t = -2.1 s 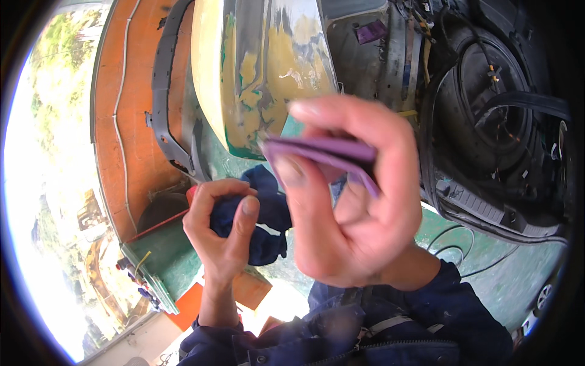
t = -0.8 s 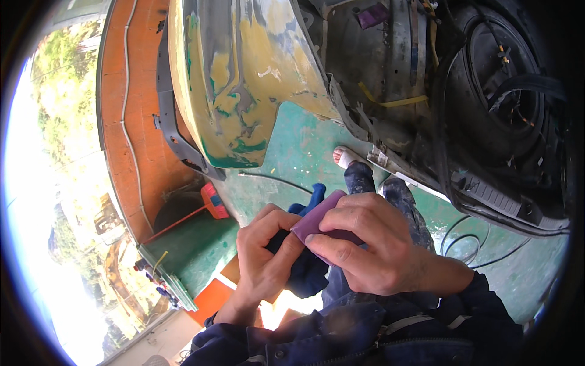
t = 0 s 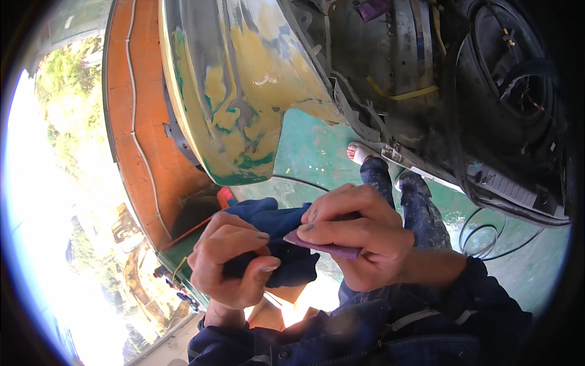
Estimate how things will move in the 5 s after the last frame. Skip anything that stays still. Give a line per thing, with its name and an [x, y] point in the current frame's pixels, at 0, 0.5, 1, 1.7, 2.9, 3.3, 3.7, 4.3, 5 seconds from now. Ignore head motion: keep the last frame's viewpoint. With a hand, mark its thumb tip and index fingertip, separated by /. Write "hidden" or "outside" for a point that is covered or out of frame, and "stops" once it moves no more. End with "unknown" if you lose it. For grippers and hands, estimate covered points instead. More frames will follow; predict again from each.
folded purple sandpaper: [324, 245] [294, 203] [277, 227] [284, 227] [384, 204] [397, 198] [322, 187] [306, 173] [288, 176]
blue microfiber cloth: [276, 238] [148, 60] [114, 29] [115, 23] [166, 64] stops
right hand: [311, 246]/[299, 231] [273, 194]/[258, 181] [264, 206]/[245, 182] [266, 210]/[251, 185] [372, 194]/[367, 180] [375, 203]/[383, 184] [310, 181]/[304, 164] [288, 170]/[276, 155] [267, 167]/[256, 151]

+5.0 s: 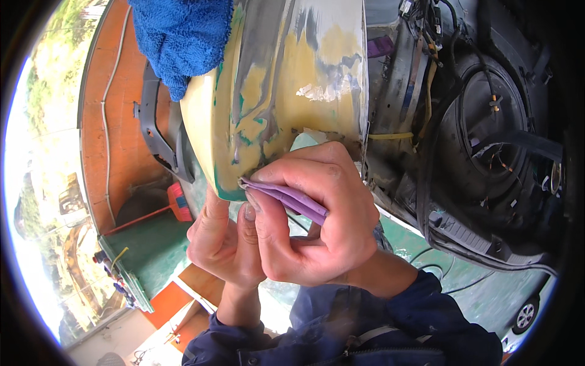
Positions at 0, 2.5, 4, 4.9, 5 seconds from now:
folded purple sandpaper: [289, 199] [323, 265] [238, 223] [235, 221] [236, 206]
blue microfiber cloth: [181, 38] [181, 38] [181, 38] [184, 5] [185, 5]
left hand: [252, 199]/[222, 161] [300, 290]/[297, 195] unknown
right hand: [263, 184]/[266, 168] [311, 283]/[323, 238] [218, 237]/[232, 191] [224, 220]/[230, 162] [228, 219]/[233, 162]

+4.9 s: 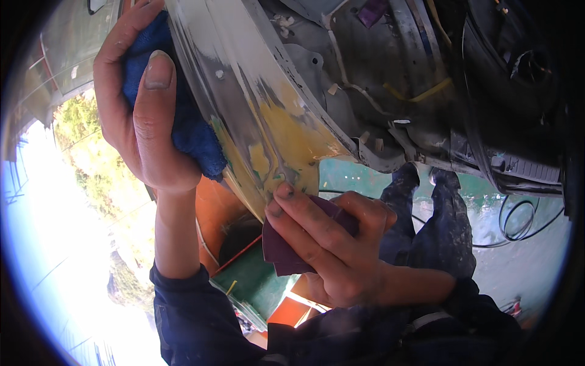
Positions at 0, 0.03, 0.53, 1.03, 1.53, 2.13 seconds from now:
folded purple sandpaper: [294, 242] [292, 231] [296, 230] [305, 245] [287, 221] [291, 235]
blue microfiber cloth: [178, 105] [178, 105] [183, 108] [179, 112] [172, 110] [169, 112]
left hand: [132, 67]/[139, 13] [134, 67]/[141, 12] [146, 71]/[144, 8] [146, 76]/[149, 4] [141, 77]/[153, 7] [145, 70]/[146, 6]
right hand: [287, 244]/[274, 203] [291, 242]/[276, 202] [292, 244]/[281, 204] [302, 257]/[292, 222] [280, 238]/[268, 202] [280, 247]/[268, 210]

